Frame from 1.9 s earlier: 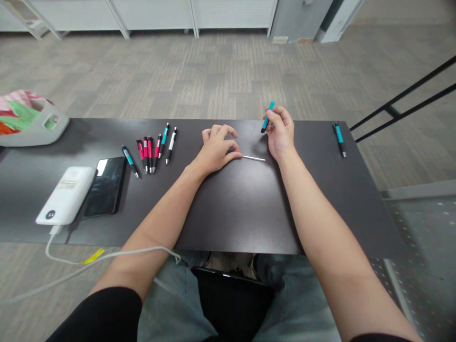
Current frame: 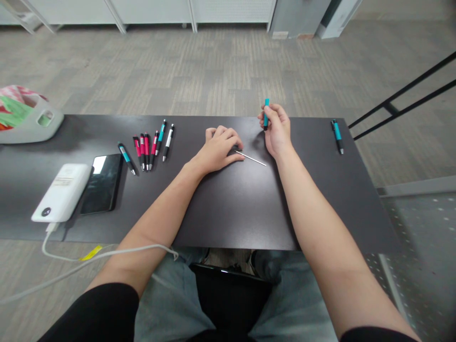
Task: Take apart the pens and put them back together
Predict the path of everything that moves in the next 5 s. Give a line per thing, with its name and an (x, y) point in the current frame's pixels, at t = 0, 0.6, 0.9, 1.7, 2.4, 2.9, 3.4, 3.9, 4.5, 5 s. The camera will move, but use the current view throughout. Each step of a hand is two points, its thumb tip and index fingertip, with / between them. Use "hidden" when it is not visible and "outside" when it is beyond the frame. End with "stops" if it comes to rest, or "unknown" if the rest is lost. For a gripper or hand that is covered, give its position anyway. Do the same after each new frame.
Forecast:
teal pen (barrel): (266, 114) (265, 114) (266, 114) (249, 122) (239, 130) (242, 127) (242, 127) (239, 131) stops
white ink refill: (251, 159) (252, 160) (256, 153) (221, 118) (225, 122) (241, 107) (242, 107) (226, 122) (228, 121) (230, 120)
small pen spring: hidden hidden hidden (229, 139) (229, 139) (229, 139) (231, 137) (219, 115) (223, 114) (227, 114)
left hand: (243, 156)/(240, 152) (246, 160)/(240, 156) (245, 151)/(238, 153) (223, 113)/(210, 116) (234, 125)/(221, 120) (228, 135)/(228, 131) (230, 136)/(229, 135) (223, 108)/(216, 113) (232, 122)/(222, 116) (223, 141)/(217, 130)
right hand: (253, 97)/(257, 106) (255, 101)/(255, 105) (256, 100)/(256, 106) (236, 123)/(244, 122) (226, 135)/(229, 133) (232, 126)/(238, 123) (231, 124)/(240, 122) (226, 135)/(233, 133) stops

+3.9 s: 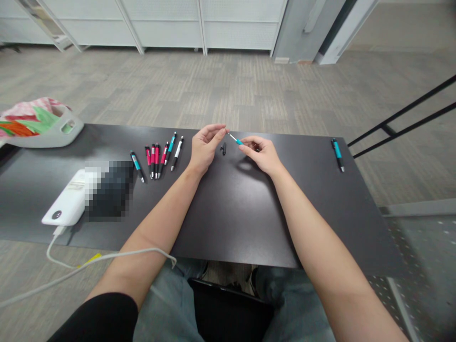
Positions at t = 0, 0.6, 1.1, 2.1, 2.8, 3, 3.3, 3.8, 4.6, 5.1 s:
black pen grip section: (224, 149) (224, 149) (224, 149) (224, 131) (227, 133) (229, 137) (231, 139) (232, 141) stops
left hand: (230, 125)/(223, 129) (238, 137)/(229, 131) (228, 153)/(223, 143) (223, 132)/(222, 130) (225, 137)/(221, 133) (227, 138)/(224, 135) (232, 138)/(223, 136) (233, 139)/(224, 140) stops
right hand: (232, 149)/(238, 147) (231, 149)/(238, 147) (232, 147)/(239, 145) (238, 142)/(242, 142) (239, 143)/(242, 141) (238, 144)/(240, 142) (235, 147)/(236, 145) (234, 140)/(240, 148) stops

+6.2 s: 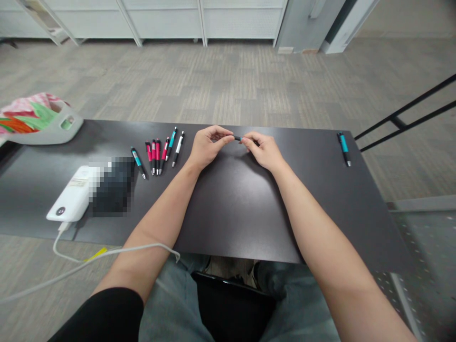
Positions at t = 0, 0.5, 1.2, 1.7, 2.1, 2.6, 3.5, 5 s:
teal pen (barrel): (247, 141) (251, 134) (249, 138) (248, 140) (247, 140) (246, 140) (246, 141) (295, 128)
black pen grip section: (237, 138) (239, 129) (235, 134) (235, 135) (234, 136) (235, 136) (233, 138) (303, 103)
silver pen tip: hidden hidden (227, 131) (228, 133) hidden hidden (226, 135) (308, 89)
left hand: (242, 137)/(229, 137) (230, 144)/(223, 134) (234, 131)/(226, 132) (234, 133)/(226, 134) (234, 135)/(227, 134) (233, 135)/(227, 134) (231, 126)/(224, 140) (230, 138)/(227, 137)
right hand: (233, 138)/(240, 146) (237, 134)/(245, 137) (235, 140)/(242, 139) (233, 139)/(242, 141) (233, 138)/(241, 144) (232, 139)/(239, 144) (234, 145)/(239, 141) (287, 110)/(289, 121)

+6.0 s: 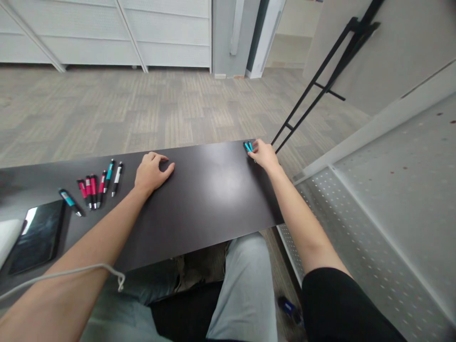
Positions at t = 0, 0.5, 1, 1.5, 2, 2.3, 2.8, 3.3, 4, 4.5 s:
teal pen with black grip: (70, 201) (70, 201) (70, 201) (70, 201) (76, 200) (77, 201) (97, 181) (174, 159) (171, 163) (179, 163)
left hand: (174, 164)/(169, 165) (173, 164)/(167, 165) (169, 162)/(165, 164) (152, 166)/(156, 162) (78, 186)/(76, 185) (80, 188)/(81, 181) (101, 162)/(91, 160) (174, 147)/(166, 151) (170, 150)/(180, 153) (169, 148)/(178, 158)
right hand: (251, 154)/(249, 149) (251, 153)/(247, 148) (251, 147)/(249, 146) (193, 182)/(189, 181) (196, 180)/(198, 176) (196, 180)/(199, 176) (195, 180)/(198, 176) (176, 170)/(178, 156) (169, 161)/(179, 175) (171, 166)/(184, 171)

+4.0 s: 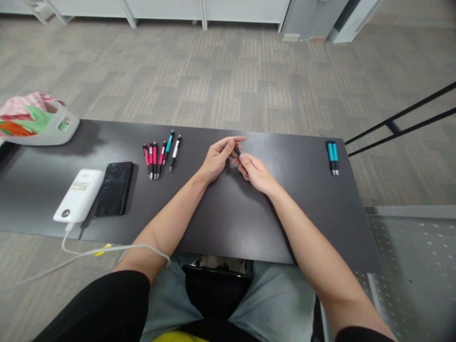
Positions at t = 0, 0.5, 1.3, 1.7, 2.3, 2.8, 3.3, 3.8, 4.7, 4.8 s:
teal pen with black grip: (239, 155) (245, 156) (247, 154) (248, 151) (249, 147) (244, 157) (239, 151) stops
silver pen tip: hidden hidden (232, 143) (219, 130) hidden hidden hidden hidden hidden hidden
left hand: (237, 136)/(242, 140) (236, 133)/(238, 145) (237, 133)/(234, 141) (221, 130)/(221, 132) (222, 146)/(220, 134) (244, 143)/(245, 145) (241, 143)/(240, 145) (237, 135)/(234, 143) (241, 139)/(231, 144) (240, 138)/(231, 144)
right hand: (235, 150)/(235, 166) (233, 155)/(241, 162) (236, 154)/(239, 153) (238, 151)/(241, 151) (244, 144)/(243, 152) (241, 145)/(238, 166) (232, 152)/(230, 157) (227, 151)/(230, 156) (233, 149)/(237, 156) (231, 151)/(237, 156)

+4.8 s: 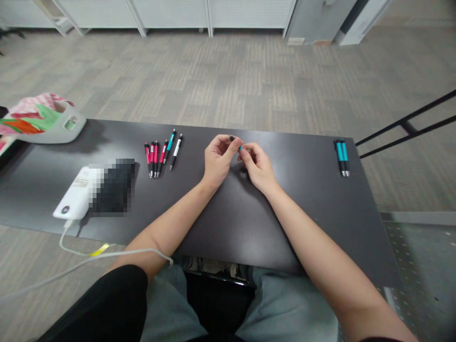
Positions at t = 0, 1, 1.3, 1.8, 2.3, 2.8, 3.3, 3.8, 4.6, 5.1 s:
left hand: (242, 135)/(233, 143) (225, 118)/(221, 130) (222, 116)/(221, 126) (236, 126)/(231, 131) (244, 140)/(239, 142) (245, 132)/(236, 138) (245, 133)/(236, 140) (246, 136)/(239, 143) (246, 134)/(240, 138) (229, 124)/(228, 131)

